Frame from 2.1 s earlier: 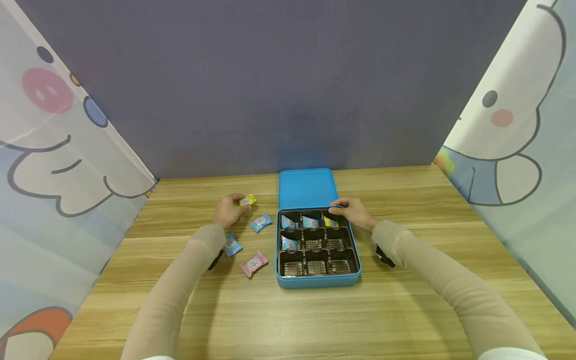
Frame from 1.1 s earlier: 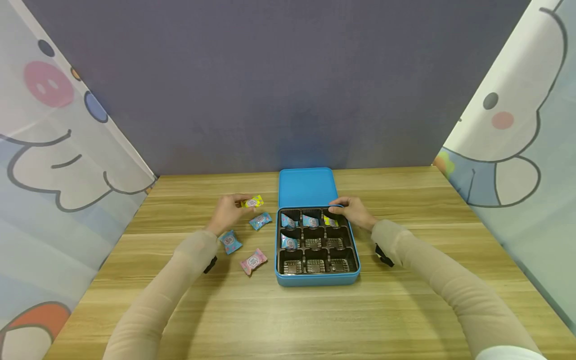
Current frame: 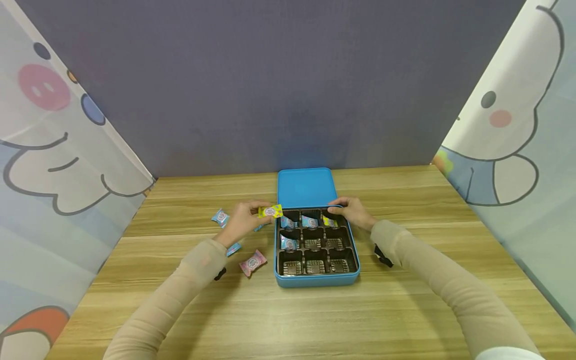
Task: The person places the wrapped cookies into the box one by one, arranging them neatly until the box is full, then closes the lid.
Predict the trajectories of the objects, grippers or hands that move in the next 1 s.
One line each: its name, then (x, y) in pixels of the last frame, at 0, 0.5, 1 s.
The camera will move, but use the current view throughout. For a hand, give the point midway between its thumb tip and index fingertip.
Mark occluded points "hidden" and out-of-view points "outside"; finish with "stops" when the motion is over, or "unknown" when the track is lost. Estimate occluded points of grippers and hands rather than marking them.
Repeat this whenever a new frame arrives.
yellow wrapped cookie: (271, 211) (277, 214) (284, 218)
left hand: (271, 215) (278, 216) (285, 220)

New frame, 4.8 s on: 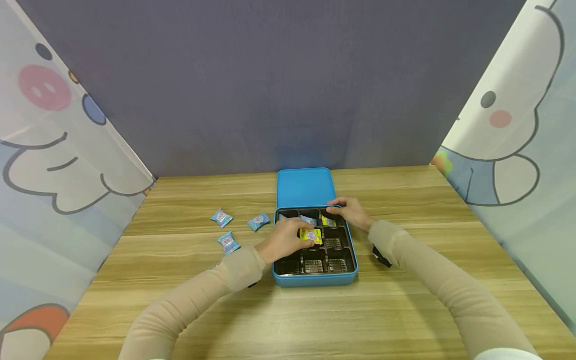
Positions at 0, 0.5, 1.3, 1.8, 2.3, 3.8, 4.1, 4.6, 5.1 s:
left hand: (315, 239) (316, 239) (316, 240) (317, 240) (316, 239) (303, 236) (293, 234) (271, 229) (249, 216)

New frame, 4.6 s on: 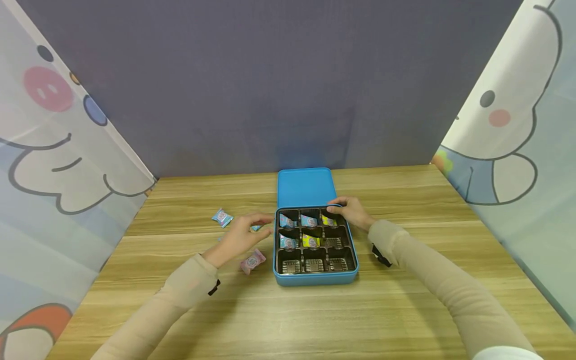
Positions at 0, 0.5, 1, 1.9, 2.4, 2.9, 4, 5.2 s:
left hand: (272, 228) (250, 215) (226, 207) (216, 215) (220, 218) (221, 218) (221, 213) (225, 219)

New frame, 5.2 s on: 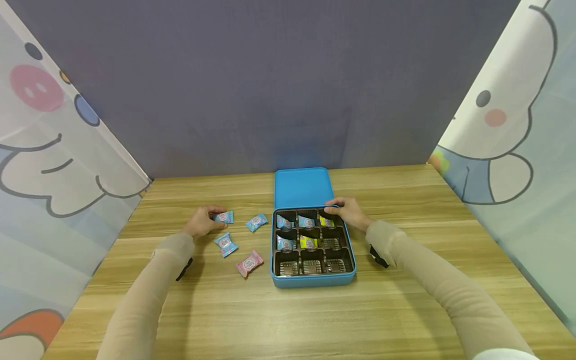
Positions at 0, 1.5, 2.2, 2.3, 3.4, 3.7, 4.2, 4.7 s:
blue wrapped cookie: (224, 217) (224, 212) (227, 215) (228, 215) (243, 213) (250, 213) (266, 218) (278, 223)
left hand: (222, 221) (222, 214) (225, 218) (226, 217) (243, 216) (251, 216) (269, 221) (282, 226)

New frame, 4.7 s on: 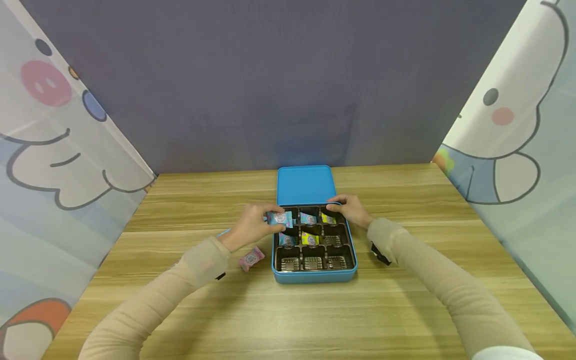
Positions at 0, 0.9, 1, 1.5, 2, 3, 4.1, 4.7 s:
blue wrapped cookie: (280, 219) (300, 229) (302, 226) (309, 228) (317, 229) (324, 232) (333, 233) (334, 233)
left hand: (283, 222) (305, 233) (308, 230) (314, 232) (323, 233) (331, 235) (340, 237) (343, 237)

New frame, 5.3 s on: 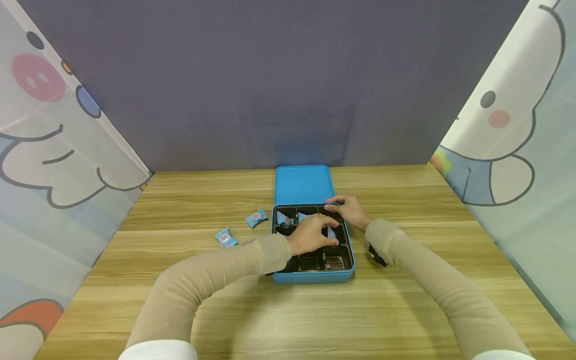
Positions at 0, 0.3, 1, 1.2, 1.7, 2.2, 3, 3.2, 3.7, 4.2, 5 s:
left hand: (340, 237) (340, 236) (337, 233) (336, 234) (332, 233) (318, 229) (293, 222) (288, 222) (268, 207) (257, 209) (255, 216)

